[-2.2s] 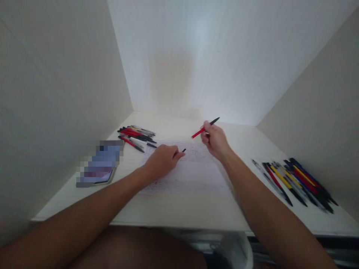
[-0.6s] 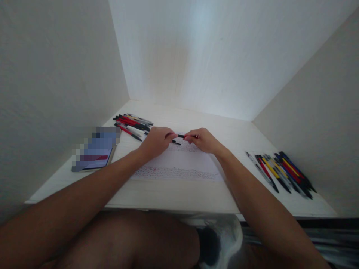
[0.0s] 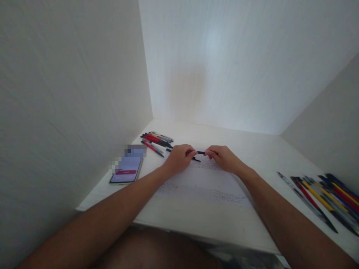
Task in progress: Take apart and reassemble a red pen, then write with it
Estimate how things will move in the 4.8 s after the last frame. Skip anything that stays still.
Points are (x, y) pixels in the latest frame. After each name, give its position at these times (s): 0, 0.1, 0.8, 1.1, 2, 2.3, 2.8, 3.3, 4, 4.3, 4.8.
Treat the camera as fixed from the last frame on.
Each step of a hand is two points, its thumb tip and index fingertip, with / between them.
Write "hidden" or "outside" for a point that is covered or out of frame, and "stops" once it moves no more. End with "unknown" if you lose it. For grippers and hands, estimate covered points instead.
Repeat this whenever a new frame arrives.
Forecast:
red pen barrel: (209, 154) (210, 152) (208, 154) (210, 152) (213, 152) (215, 151) (213, 152) (219, 151) (211, 152) (211, 156) (207, 160)
black pen grip section: (200, 152) (200, 151) (199, 152) (199, 152) (189, 149) (187, 150) hidden hidden (180, 153) stops
thin pen ink refill: hidden hidden hidden hidden (201, 152) (204, 152) (201, 151) (212, 134) (218, 133) (221, 133) (236, 134)
left hand: (196, 152)/(194, 156) (195, 149)/(193, 158) (195, 150)/(193, 155) (196, 149)/(193, 158) (193, 150)/(194, 150) (187, 151)/(189, 151) (193, 151)/(192, 152) (192, 152)/(192, 152) (205, 164)/(210, 156) (206, 164)/(207, 163) (204, 164)/(208, 164)
right hand: (206, 152)/(207, 159) (206, 152)/(205, 155) (203, 155)/(201, 159) (203, 153)/(201, 155) (209, 152)/(207, 155) (213, 151)/(210, 155) (209, 151)/(207, 155) (212, 140)/(211, 142) (213, 138)/(214, 140) (216, 137)/(217, 138) (236, 132)/(237, 127)

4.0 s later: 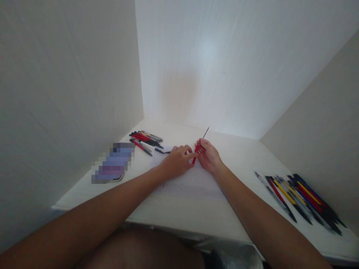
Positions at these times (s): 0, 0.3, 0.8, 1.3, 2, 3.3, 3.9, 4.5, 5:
red pen barrel: (197, 152) (197, 156) (192, 160) stops
thin pen ink refill: (205, 134) (208, 135) (220, 136) (240, 171) (231, 166) (232, 170) stops
left hand: (192, 163)/(197, 156) (192, 163)/(194, 162) (191, 163)/(194, 163) (198, 178)/(198, 164) (197, 179)/(198, 164) (197, 185)/(198, 163) stops
right hand: (200, 139)/(201, 141) (203, 138)/(204, 140) (220, 134)/(221, 129) (242, 155)/(239, 167) (228, 167)/(231, 165) (219, 173)/(222, 174) stops

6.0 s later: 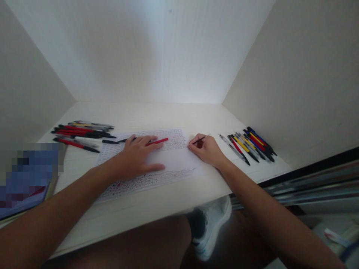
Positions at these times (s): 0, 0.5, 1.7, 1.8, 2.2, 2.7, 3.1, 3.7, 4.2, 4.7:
black pen grip section: (123, 140) (123, 140) (131, 138) (132, 138) (133, 136) (134, 134) (134, 133) (134, 129) (140, 135) (140, 134)
thin pen ink refill: (199, 140) (200, 140) (152, 123) (150, 130) (146, 132) (149, 127) (150, 126) (151, 119) (155, 117) (151, 123)
left hand: (162, 165)/(162, 143) (162, 166)/(163, 143) (130, 140)/(138, 135) (132, 140)/(139, 137) (136, 138)/(140, 138) (140, 135)/(142, 134) (140, 134)/(142, 134) (140, 132)/(138, 125) (144, 139)/(143, 129) (143, 138)/(140, 129)
right hand: (189, 146)/(190, 147) (190, 146)/(191, 147) (145, 125)/(142, 126) (143, 131)/(139, 132) (138, 135)/(137, 137) (141, 131)/(141, 131) (140, 131)/(142, 130) (142, 118)/(141, 117) (152, 107)/(147, 125) (143, 118)/(140, 132)

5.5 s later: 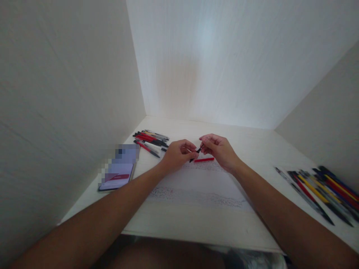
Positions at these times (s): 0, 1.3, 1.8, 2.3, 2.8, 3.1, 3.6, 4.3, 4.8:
red pen barrel: (204, 160) (203, 156) (210, 148) (332, 189) (262, 221) (251, 200) (220, 160) (204, 145) (213, 144)
black pen grip section: (195, 155) (183, 145) (187, 149) hidden hidden hidden hidden hidden hidden
thin pen ink refill: (200, 148) (183, 134) (183, 139) (192, 142) (194, 143) (198, 145) (192, 145) hidden hidden
left hand: (198, 155)/(195, 151) (184, 141)/(185, 138) (188, 139)/(186, 142) (193, 146)/(193, 147) (193, 147)/(193, 149) (194, 147)/(196, 152) (190, 147)/(189, 151) (199, 151)/(200, 147) (194, 143)/(192, 144)
right hand: (202, 139)/(200, 142) (202, 157)/(197, 158) (206, 145)/(203, 146) (286, 170)/(273, 156) (259, 219)/(256, 221) (251, 198)/(247, 199) (222, 161)/(220, 165) (197, 147)/(196, 150) (201, 143)/(200, 143)

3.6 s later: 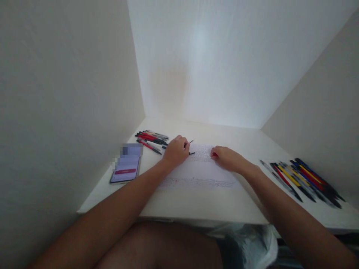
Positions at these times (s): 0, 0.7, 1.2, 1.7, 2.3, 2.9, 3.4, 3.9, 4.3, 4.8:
red pen barrel: (214, 155) (200, 142) (207, 141) (209, 143) (205, 146) (205, 144) (209, 144) (212, 141) (207, 142) (203, 143)
left hand: (187, 144)/(187, 148) (196, 147)/(196, 144) (191, 140)/(190, 142) (190, 141)/(190, 143) (193, 141)/(191, 145) (194, 142)/(193, 139) (193, 143)/(194, 138) (200, 149)/(201, 147) (198, 147)/(199, 146) (195, 147)/(196, 145)
right hand: (216, 156)/(214, 160) (194, 144)/(193, 147) (197, 141)/(196, 140) (197, 141)/(196, 142) (198, 144)/(194, 145) (193, 145)/(195, 146) (205, 131)/(201, 137) (212, 130)/(214, 138) (210, 128)/(209, 140) (207, 129)/(206, 141)

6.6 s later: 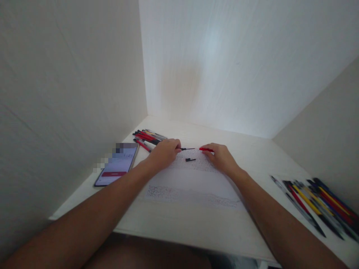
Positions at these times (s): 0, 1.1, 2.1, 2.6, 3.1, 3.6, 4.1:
red pen barrel: (208, 150) (204, 151) (199, 149) (200, 149) (205, 149) (199, 151) (199, 152)
black pen grip section: (182, 149) (190, 146) (188, 148) (187, 149) (190, 146) (189, 144) (191, 145)
left hand: (179, 148)/(179, 152) (188, 143)/(186, 146) (190, 144)/(187, 152) (189, 142)/(188, 150) (189, 142)/(186, 148) (186, 141)/(190, 139) (190, 140)/(190, 143)
right hand: (204, 151)/(199, 150) (198, 152)/(195, 150) (200, 149)/(199, 153) (201, 148)/(200, 153) (200, 148)/(196, 148) (195, 153)/(195, 151) (196, 152)/(198, 153)

